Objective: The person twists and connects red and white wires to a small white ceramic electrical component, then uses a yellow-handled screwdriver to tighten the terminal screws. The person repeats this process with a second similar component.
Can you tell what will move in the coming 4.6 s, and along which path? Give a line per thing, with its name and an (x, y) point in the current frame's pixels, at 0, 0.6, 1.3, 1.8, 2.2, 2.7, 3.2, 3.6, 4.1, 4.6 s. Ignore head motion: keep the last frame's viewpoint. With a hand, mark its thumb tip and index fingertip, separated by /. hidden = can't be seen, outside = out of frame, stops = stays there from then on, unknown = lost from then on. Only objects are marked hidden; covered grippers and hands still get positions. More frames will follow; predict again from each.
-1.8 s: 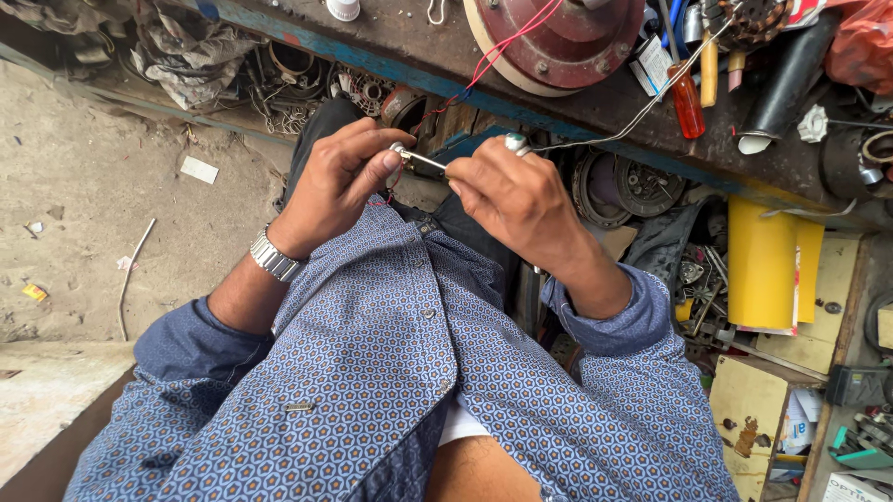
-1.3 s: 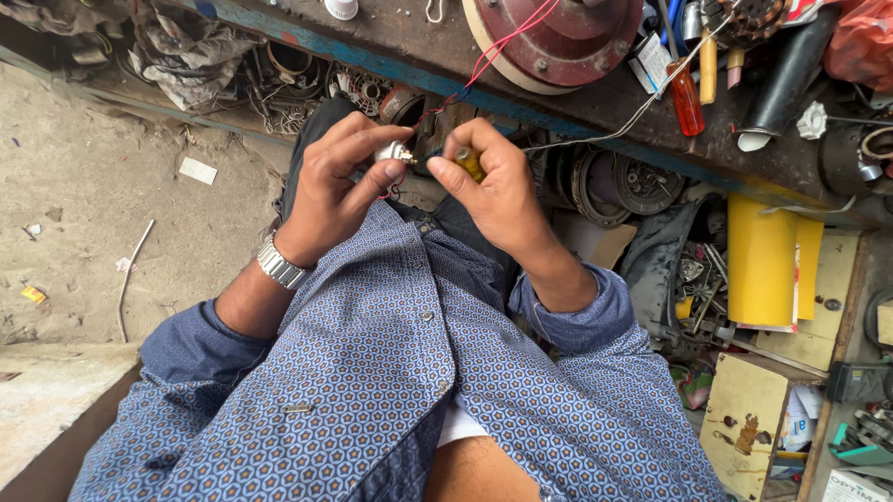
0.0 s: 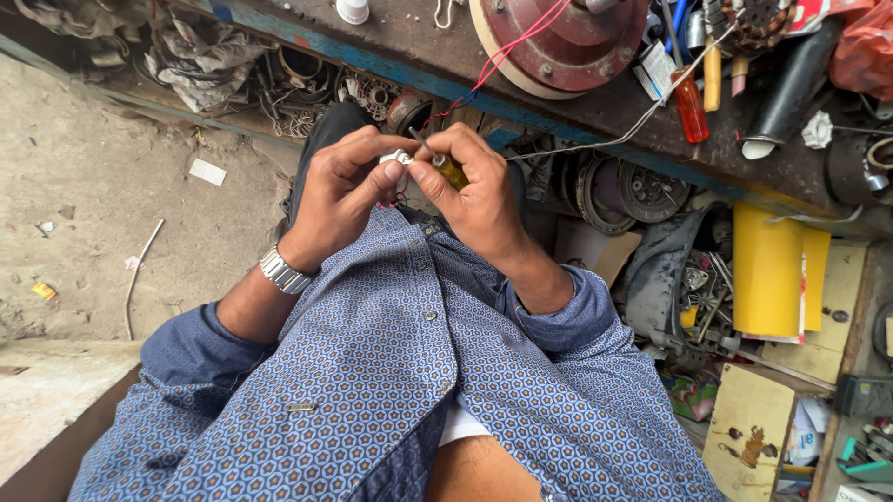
yellow-handled screwdriver: (446, 166) (549, 264) (538, 258) (501, 203) (488, 150) (478, 166) (448, 187) (466, 183) (477, 176) (478, 183)
white socket insert with brass terminals: (395, 159) (500, 223) (429, 75) outside outside hidden hidden hidden hidden hidden
white conical socket cap: (353, 10) (353, 10) (353, 10) (353, 10) (353, 37) (393, 126) (401, 131) (409, 137) (412, 145) (418, 153)
red twisted wire lead: (433, 121) (530, 223) (523, 224) (472, 166) (440, 111) (438, 124) (425, 141) (423, 146) (433, 148) (440, 156)
left hand: (403, 165)/(415, 153) (512, 225)/(526, 205) (446, 85)/(444, 49) (343, 23)/outside (364, 59)/(342, 25) (392, 137)/(380, 113) (398, 147)/(389, 123) (396, 151)/(396, 127) (409, 162)/(401, 134) (410, 166)/(407, 142)
right hand: (413, 168)/(426, 158) (516, 244)/(534, 249) (515, 240)/(515, 235) (475, 188)/(482, 169) (455, 131)/(456, 117) (442, 139)/(457, 123) (439, 163)/(433, 145) (432, 162)/(430, 146) (437, 152)/(443, 140) (439, 160)/(453, 153)

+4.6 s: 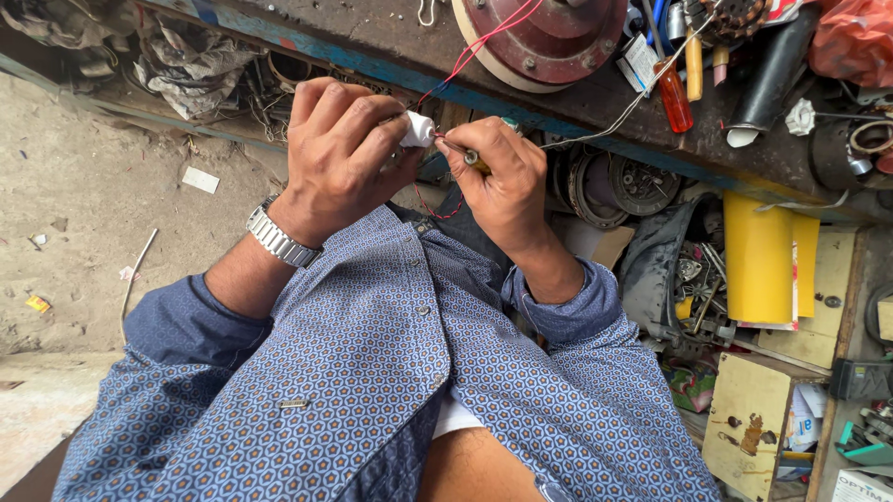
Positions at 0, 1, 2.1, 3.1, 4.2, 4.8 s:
yellow-handled screwdriver: (476, 160) (485, 160) (452, 159) (436, 162) hidden (464, 148)
white conical socket cap: (417, 130) (440, 156) (423, 137) (361, 165) hidden hidden
red twisted wire lead: (438, 135) (414, 177) (400, 110) (353, 111) (364, 113) (363, 128)
left hand: (410, 149)/(406, 122) (426, 172)/(429, 131) (383, 80)/(384, 79) (365, 122)/(378, 115) (369, 127)/(375, 144) (369, 135)/(377, 157)
right hand: (438, 141)/(450, 132) (459, 168)/(450, 139) (421, 156)/(427, 133) (403, 156)/(417, 137) (380, 142)/(384, 122) (414, 146)/(433, 108)

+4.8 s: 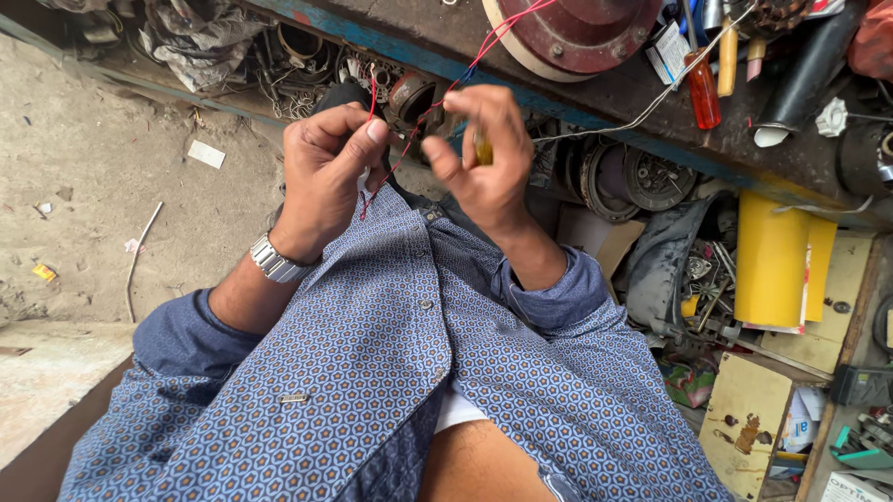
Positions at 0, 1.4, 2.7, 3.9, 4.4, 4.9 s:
yellow-handled screwdriver: (483, 145) (483, 156) (467, 158) (475, 165) (479, 189) (471, 175)
red twisted wire lead: (377, 117) (392, 127) (400, 143) (413, 152) stops
left hand: (382, 126)/(390, 149) (399, 134)/(405, 137) (406, 152)/(409, 153) (422, 171)/(420, 173) (422, 168)/(422, 178) (421, 178)/(413, 173)
right hand: (430, 140)/(453, 100) (443, 137)/(460, 105) (426, 159)/(427, 146) (439, 179)/(443, 177) stops

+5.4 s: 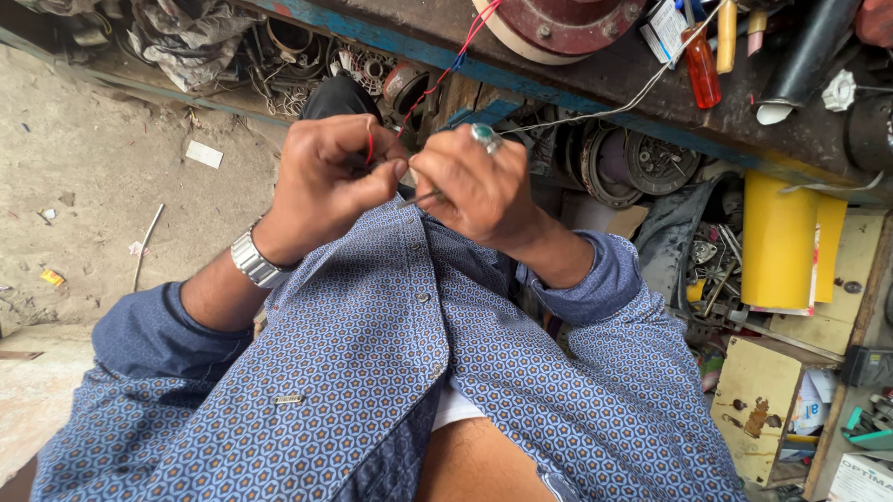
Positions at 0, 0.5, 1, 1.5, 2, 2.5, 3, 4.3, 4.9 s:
yellow-handled screwdriver: (438, 194) (461, 173) (442, 143) (453, 116) (448, 122) (431, 34) outside stops
white socket insert with brass terminals: hidden hidden hidden outside outside outside outside outside (322, 1)
white conical socket cap: hidden hidden hidden hidden hidden (296, 77) hidden (386, 66) hidden
red twisted wire lead: (391, 142) (382, 139) (389, 126) (400, 124) (405, 123) (290, 9) outside outside (388, 64)
left hand: (399, 171)/(392, 167) (391, 163)/(380, 166) (396, 148)/(385, 141) (398, 125)/(396, 125) (398, 138)/(393, 119) (285, 7)/(301, 9) outside outside (282, 1)/outside
right hand: (408, 176)/(421, 155) (416, 176)/(423, 143) (407, 141)/(420, 148) (417, 109)/(419, 112) (414, 131)/(416, 136) outside (321, 1)/outside (371, 5)/(374, 12) (394, 90)/(403, 93)

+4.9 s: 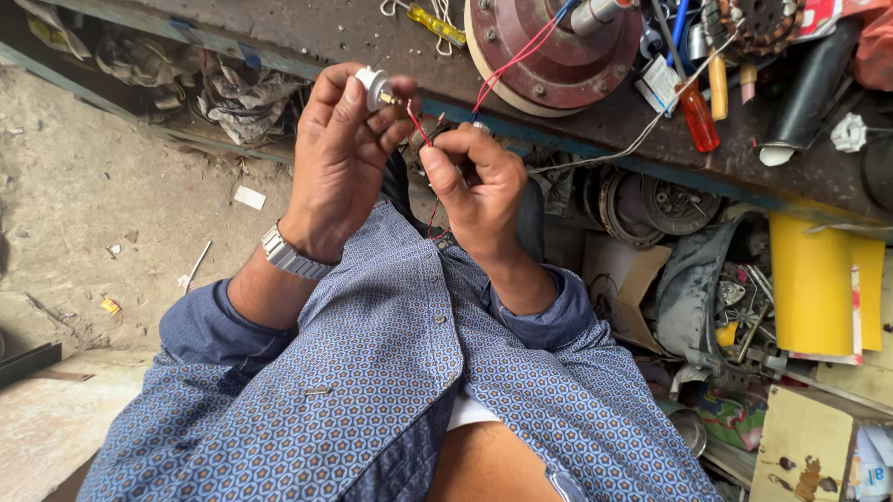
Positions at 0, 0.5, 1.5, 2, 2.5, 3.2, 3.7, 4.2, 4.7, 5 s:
yellow-handled screwdriver: (434, 24) (434, 24) (434, 24) hidden hidden hidden hidden (445, 190) (454, 194) (450, 186)
white socket insert with brass terminals: (375, 89) (410, 117) (419, 141) (419, 153) (393, 163) (389, 194) (383, 185) (373, 198) (377, 197) (378, 192)
white conical socket cap: hidden hidden (461, 203) hidden hidden (379, 236) (373, 230) (359, 226) stops
red twisted wire lead: (423, 132) (441, 141) (443, 154) (428, 140) (416, 165) (418, 164) (410, 161) stops
left hand: (346, 89)/(359, 82) (384, 123)/(394, 120) (402, 149)/(408, 123) (408, 168)/(418, 137) (381, 174)/(393, 157) (369, 192)/(402, 182) (362, 190)/(394, 166) (348, 192)/(375, 179) (357, 193)/(382, 177) (359, 191)/(384, 171)
right hand: (427, 152)/(434, 154) (443, 157)/(454, 157) (451, 163)/(451, 173) (424, 156)/(431, 151) (396, 187)/(421, 174) unknown

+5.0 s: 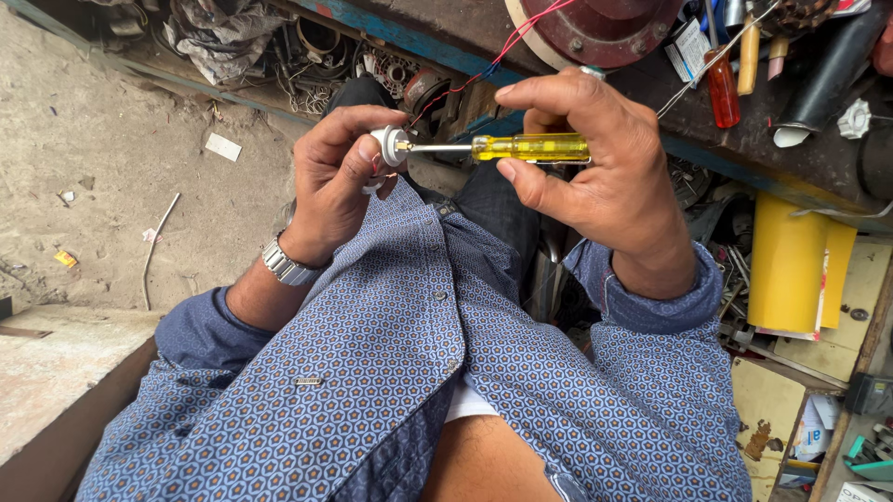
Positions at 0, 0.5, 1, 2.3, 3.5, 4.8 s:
yellow-handled screwdriver: (509, 146) (516, 135) (643, 50) (490, 168) (486, 173) (484, 146)
white socket insert with brass terminals: (393, 145) (399, 145) (395, 128) (410, 119) (415, 125) (417, 132)
white conical socket cap: (373, 185) (376, 187) (378, 187) (433, 179) hidden hidden
red twisted wire lead: (426, 109) (430, 110) (430, 111) (429, 133) (437, 130) (437, 125)
left hand: (370, 142)/(397, 118) (376, 139)/(407, 120) (373, 134)/(393, 115) (399, 135)/(402, 100) (412, 145)/(402, 100) (419, 150)/(412, 110)
right hand: (497, 161)/(516, 102) (509, 145)/(543, 82) (620, 76)/(639, 30) (438, 146)/(443, 140) (442, 135)/(456, 135) (438, 131)/(443, 135)

